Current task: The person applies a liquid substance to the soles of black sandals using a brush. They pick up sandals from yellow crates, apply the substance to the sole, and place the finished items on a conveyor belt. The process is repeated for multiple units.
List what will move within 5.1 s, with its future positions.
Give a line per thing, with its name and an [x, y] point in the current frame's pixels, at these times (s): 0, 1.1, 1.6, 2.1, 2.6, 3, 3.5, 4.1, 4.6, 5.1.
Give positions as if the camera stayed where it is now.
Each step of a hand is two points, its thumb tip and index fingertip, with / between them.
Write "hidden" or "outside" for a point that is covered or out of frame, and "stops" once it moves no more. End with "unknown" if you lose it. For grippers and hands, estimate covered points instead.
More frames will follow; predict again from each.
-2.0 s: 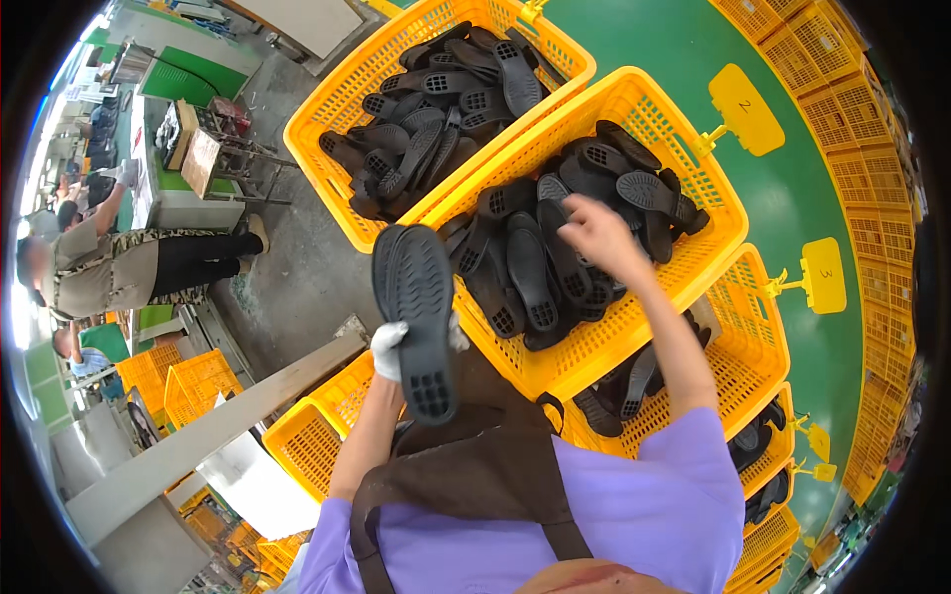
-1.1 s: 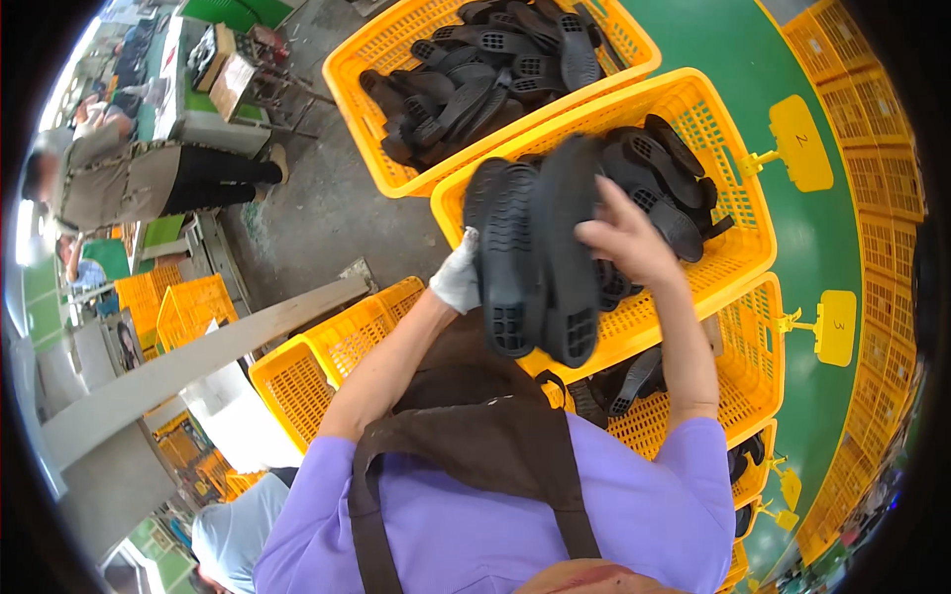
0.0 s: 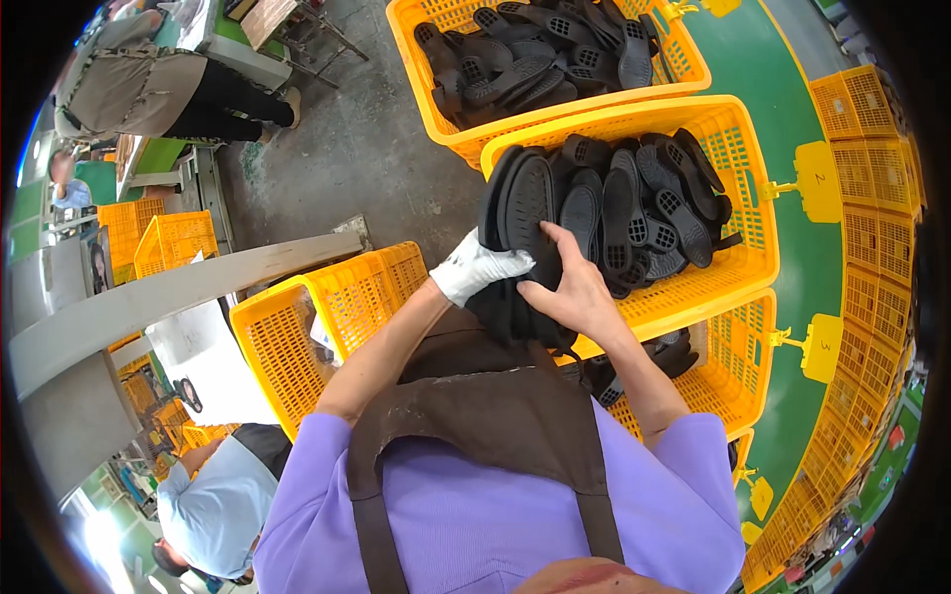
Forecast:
stack of black soles: [520, 241] [485, 257] [470, 272] [468, 272] [461, 275] [471, 269] stops
black rubber sole: [532, 241] [490, 257] hidden hidden hidden hidden hidden hidden hidden hidden
stack of black soles: [581, 215] [581, 215] [581, 221] [579, 213] [597, 208] [602, 212] [592, 215] [590, 206] [631, 195] [610, 207]
left hand: [527, 262]/[529, 219] [447, 227]/[489, 225] [409, 253]/[476, 232] [412, 254]/[474, 233] [403, 258]/[469, 235] [416, 249]/[485, 233] [424, 244]/[485, 229] [416, 245]/[479, 232] [410, 245]/[475, 228] [417, 244]/[485, 226]
right hand: [529, 288]/[551, 226] [500, 293]/[515, 250] [572, 237]/[597, 232] [564, 227]/[579, 226] [581, 215]/[608, 213] [580, 212]/[603, 212] [568, 218]/[587, 208] [575, 224]/[599, 201] [632, 185]/[643, 174] [609, 200]/[619, 195]

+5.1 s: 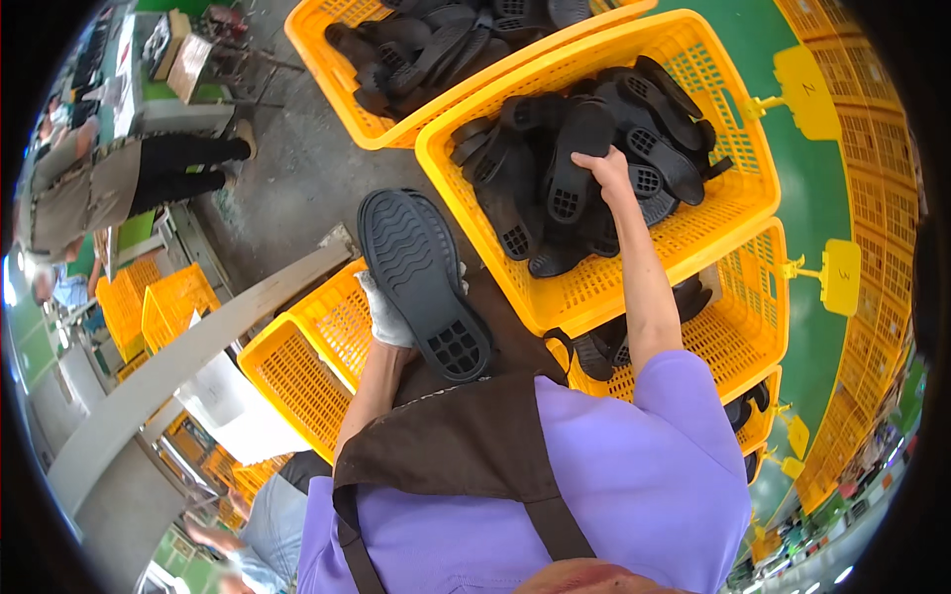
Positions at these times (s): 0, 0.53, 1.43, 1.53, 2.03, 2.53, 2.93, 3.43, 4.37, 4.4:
stack of black soles: [421, 282] [427, 274] [427, 278] [424, 286] [419, 294] [350, 323] [335, 420] [365, 473] [556, 574] [560, 573]
stack of black soles: [580, 160] [667, 153] [665, 135] [688, 140] [623, 156] [628, 135] hidden hidden [433, 561] [442, 564]
left hand: [357, 278]/[431, 231] [358, 268]/[429, 224] [364, 268]/[425, 239] [353, 276]/[433, 246] [354, 287]/[434, 252] [312, 337]/[349, 280] [313, 429]/[313, 388] [359, 486]/[340, 457] [575, 569]/[549, 569] [582, 567]/[557, 568]
right hand: [575, 155]/[586, 145] [676, 168]/[668, 167] [675, 155]/[682, 138] [697, 141]/[688, 130] [620, 181]/[613, 158] [607, 182]/[604, 153] [547, 149]/[542, 128] [396, 143]/[387, 114] [416, 563]/[413, 552] [428, 566]/[424, 556]

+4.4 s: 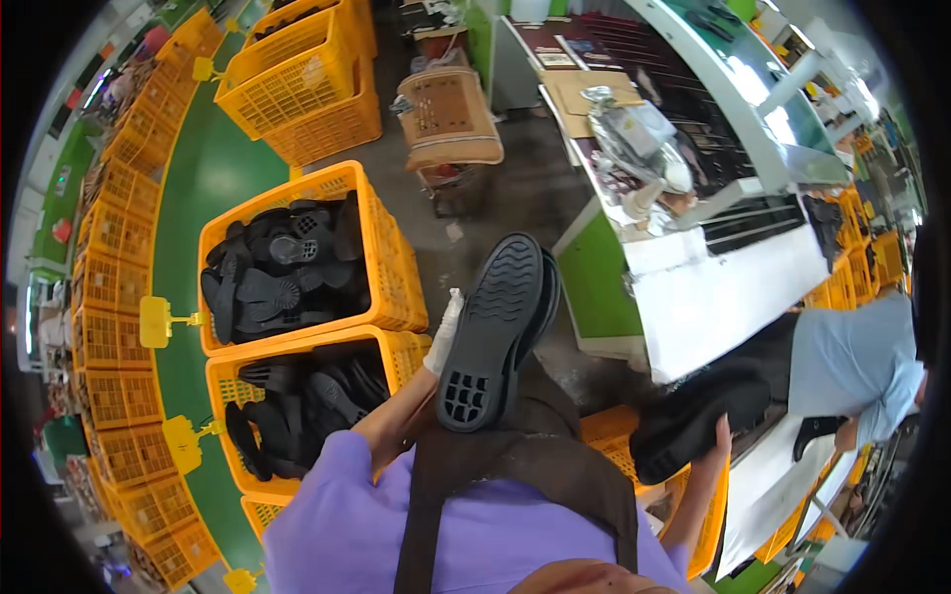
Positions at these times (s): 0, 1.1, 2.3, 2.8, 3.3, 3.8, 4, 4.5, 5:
stack of black soles: [499, 330] [542, 11] [567, 21] [559, 16] stops
stack of black soles: [698, 423] [615, 75] [570, 38] stops
black rubber sole: hidden hidden hidden hidden outside [581, 41] [587, 50] stops
wooden-handled brush: hidden hidden [623, 81] [636, 119] [622, 101] [625, 97] [621, 91] [612, 93] [605, 86]
left hand: [449, 287]/[509, 291] outside/[555, 11] [568, 28]/[562, 29] [568, 24]/[559, 32] outside/[544, 1] [575, 29]/[584, 46] [578, 36]/[587, 59] [570, 55]/[599, 65] [582, 63]/[603, 63]
right hand: [719, 420]/[718, 401] [629, 66]/[637, 75] [578, 68]/[581, 68] [634, 124]/[623, 130] [623, 107]/[618, 115] [627, 105]/[625, 113] [623, 102]/[621, 108] [615, 107]/[612, 112] [599, 105]/[603, 103]

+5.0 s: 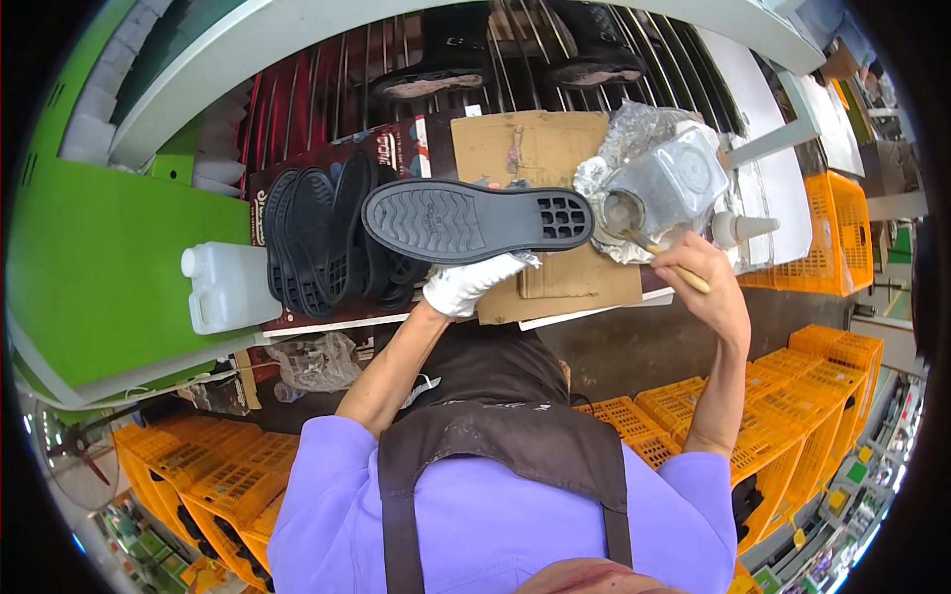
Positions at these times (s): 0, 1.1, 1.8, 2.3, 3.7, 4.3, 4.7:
black rubber sole: [475, 221] [490, 244] [502, 243] [514, 248] [535, 308] [511, 301] [492, 292]
wooden-handled brush: [669, 263] [601, 287] [534, 313] hidden [536, 284] [558, 237] [544, 252]
left hand: [533, 259]/[498, 188] [553, 263]/[553, 220] [534, 246]/[545, 222] [517, 216]/[538, 203] [545, 378]/[570, 326] [499, 342]/[530, 302] [458, 305]/[511, 295]
right hand: [665, 272]/[663, 262] [568, 308]/[600, 264] [515, 337]/[540, 283] unknown

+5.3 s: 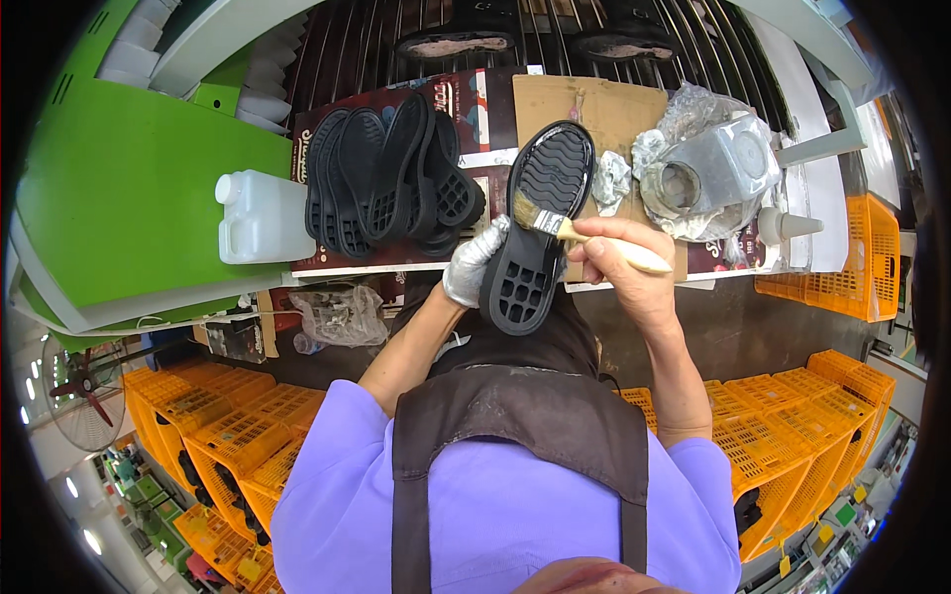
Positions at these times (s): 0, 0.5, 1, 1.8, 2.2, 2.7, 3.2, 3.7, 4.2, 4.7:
black rubber sole: [538, 227] [528, 208] [540, 233] [538, 299] [543, 307] [532, 287] [538, 270] [559, 265] [538, 212] [519, 193]
wooden-handled brush: [588, 239] [578, 267] [582, 296] [558, 290] [562, 296] [638, 284] [621, 263] [647, 229] [617, 268] [643, 265]
left hand: [487, 215]/[542, 218] [484, 188]/[540, 190] [511, 195]/[555, 200] [540, 262]/[568, 281] [537, 326]/[566, 299] [531, 229]/[556, 270] [495, 211]/[554, 252] [551, 274]/[563, 245] [551, 257]/[530, 181] [541, 250]/[524, 177]
right hand: [585, 243]/[576, 226] [580, 277]/[569, 256] [594, 310]/[577, 284] [583, 315]/[556, 294] [582, 314]/[558, 304] [648, 303]/[632, 293] [627, 288]/[615, 272] [635, 230]/[640, 215] [600, 269]/[602, 259] [632, 272]/[632, 260]

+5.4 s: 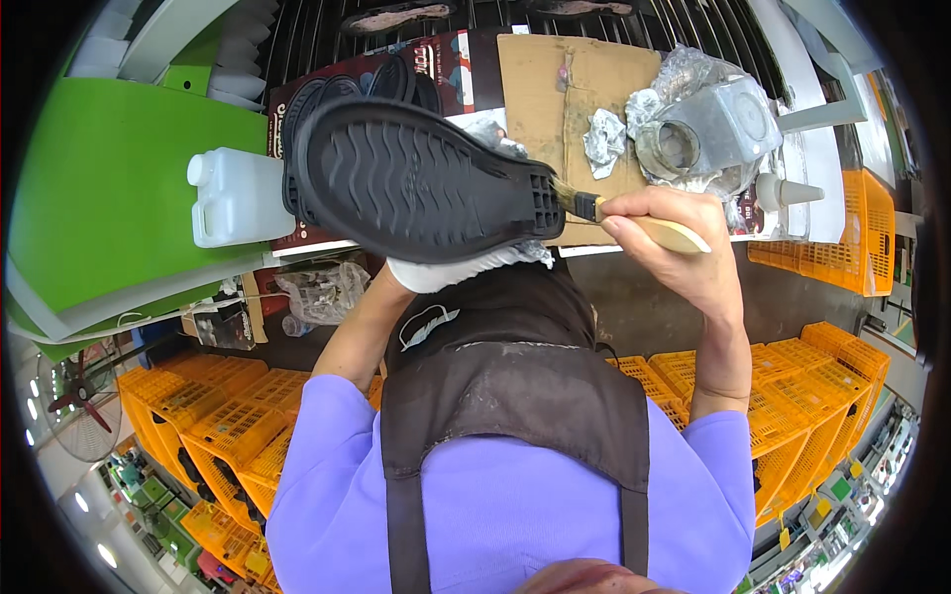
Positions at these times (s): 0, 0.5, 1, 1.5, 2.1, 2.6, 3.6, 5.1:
black rubber sole: [431, 181] [516, 275] [459, 143] [515, 170] [533, 195] [516, 192] [509, 184] [502, 176]
wooden-handled brush: [627, 218] [626, 189] [662, 170] [587, 247] [621, 168] [620, 151] [598, 133] [575, 210]
left hand: [520, 253]/[497, 145] [516, 221]/[533, 204] [471, 176]/[494, 140] [431, 145]/[528, 147] [457, 165]/[538, 174] [468, 172]/[525, 174] [468, 160]/[523, 163] [448, 147]/[503, 140]
right hand: [609, 222]/[616, 212] [595, 171]/[604, 198] [720, 147]/[674, 160] [599, 275]/[586, 267] [607, 177]/[603, 155] [606, 154]/[604, 136] [592, 122]/[582, 129] [591, 228]/[574, 213]

